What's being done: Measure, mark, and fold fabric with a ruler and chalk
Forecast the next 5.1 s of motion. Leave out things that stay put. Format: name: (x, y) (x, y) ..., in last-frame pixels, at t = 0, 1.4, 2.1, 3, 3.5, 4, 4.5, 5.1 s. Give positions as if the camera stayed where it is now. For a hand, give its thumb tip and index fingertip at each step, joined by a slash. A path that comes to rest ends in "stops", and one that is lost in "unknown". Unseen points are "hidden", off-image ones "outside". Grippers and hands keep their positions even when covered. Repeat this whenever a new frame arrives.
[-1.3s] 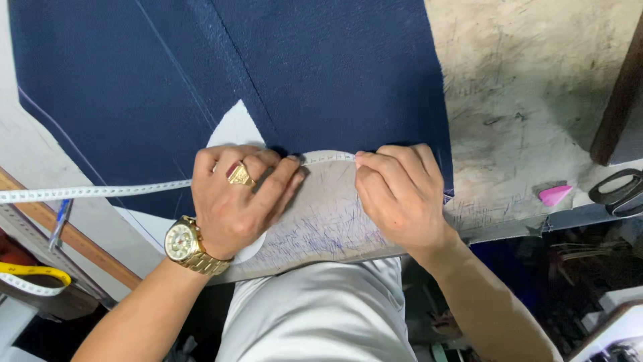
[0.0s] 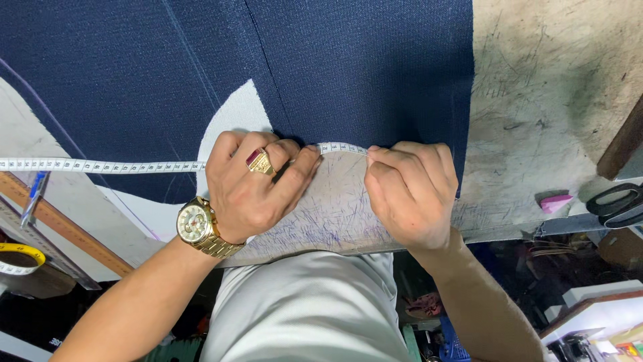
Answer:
white and yellow measuring tape: (141, 167) (144, 166) (139, 169) (88, 183) (93, 175) (86, 174) (73, 179) (69, 213)
left hand: (314, 162)/(314, 154) (323, 157)/(331, 152) (320, 159)/(327, 149) (271, 179)/(266, 170) (284, 165)/(285, 163) (280, 159)/(280, 158) (262, 161)/(270, 164) (246, 200)/(247, 199)
right hand: (373, 149)/(367, 166) (375, 146)/(372, 167) (373, 152)/(370, 168) (335, 156)/(337, 165) (330, 149)/(334, 159) (329, 144)/(336, 159) (291, 155)/(299, 169) (281, 170)/(291, 168)

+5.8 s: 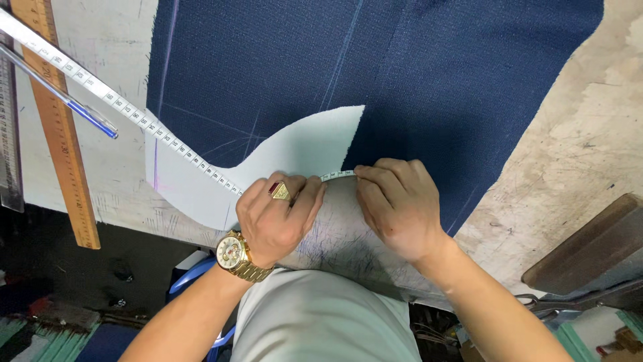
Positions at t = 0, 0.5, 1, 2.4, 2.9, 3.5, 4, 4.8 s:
white and yellow measuring tape: (149, 125) (136, 126) (131, 152) (142, 157) (133, 181) (139, 179) (130, 196) (115, 196)
left hand: (319, 175)/(318, 186) (307, 183)/(313, 185) (269, 216)/(275, 216) (257, 213)/(272, 211) (235, 242)/(249, 234) (239, 238)/(254, 231) (227, 246)/(237, 240) (218, 245)/(231, 243)
right hand: (361, 182)/(359, 187) (327, 202)/(325, 185) (315, 201)/(320, 190) (274, 217)/(290, 210) (270, 219)/(293, 212) (266, 219)/(283, 220) (250, 238)/(271, 231) (238, 253)/(254, 247)

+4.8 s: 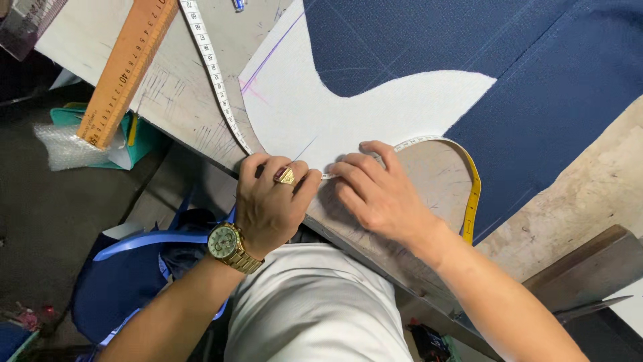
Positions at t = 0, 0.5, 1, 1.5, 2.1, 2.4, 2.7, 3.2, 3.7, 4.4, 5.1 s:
white and yellow measuring tape: (214, 72) (185, 33) (177, 16) (173, 4) outside outside outside outside outside outside outside
left hand: (303, 172)/(312, 176) (289, 173)/(291, 174) (282, 173)/(282, 172) (284, 160)/(280, 169) (274, 158)/(272, 158) (273, 156)/(270, 152) (277, 157)/(273, 155) (275, 161)/(275, 156) (255, 130)/(256, 127) (247, 96)/(250, 96) (250, 88)/(250, 87)
right hand: (332, 183)/(339, 186) (329, 182)/(334, 184) (324, 180)/(332, 186) (318, 183)/(322, 188) (298, 180)/(298, 183) (299, 182)/(300, 187) (300, 181)/(301, 188) (276, 168)/(277, 171) (280, 169)/(277, 177) (276, 169)/(275, 179) (274, 167)/(271, 175)

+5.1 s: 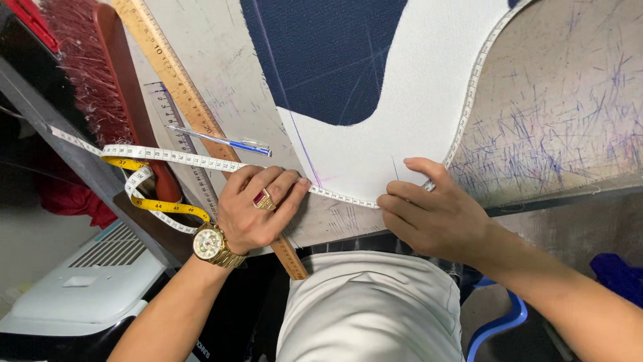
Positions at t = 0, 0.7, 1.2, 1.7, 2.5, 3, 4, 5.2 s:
white and yellow measuring tape: (191, 159) (180, 160) (181, 160) (181, 159) (143, 203) (138, 206) (126, 214) (126, 214)
navy fabric piece with white interfacing: (372, 60) (372, 60) (372, 60) (372, 60) (372, 60) (372, 60) outside outside
blue ballpoint pen: (219, 141) (219, 141) (219, 141) (219, 141) (219, 141) (219, 141) (264, 123) outside
left hand: (301, 189)/(304, 184) (288, 192)/(289, 188) (286, 189)/(289, 187) (287, 187)/(288, 185) (257, 268)/(264, 261) unknown
right hand: (379, 208)/(385, 215) (370, 210)/(376, 214) (372, 209)/(377, 213) (371, 211)/(377, 214) outside (481, 237)/(472, 229) outside outside

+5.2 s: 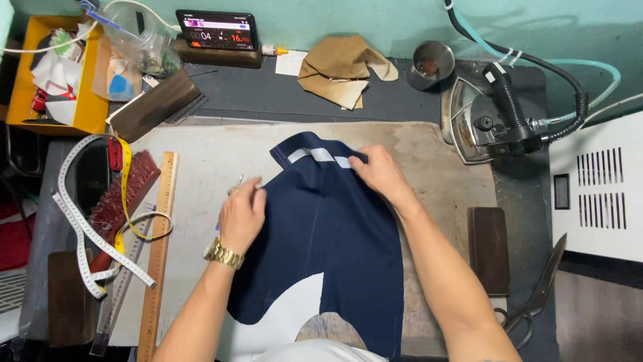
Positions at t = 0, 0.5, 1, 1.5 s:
navy fabric piece with white interfacing: (316, 246) outside outside hidden
left hand: (263, 196)/(265, 183) (384, 295)/(418, 322) outside outside
right hand: (351, 164)/(353, 163) outside outside unknown

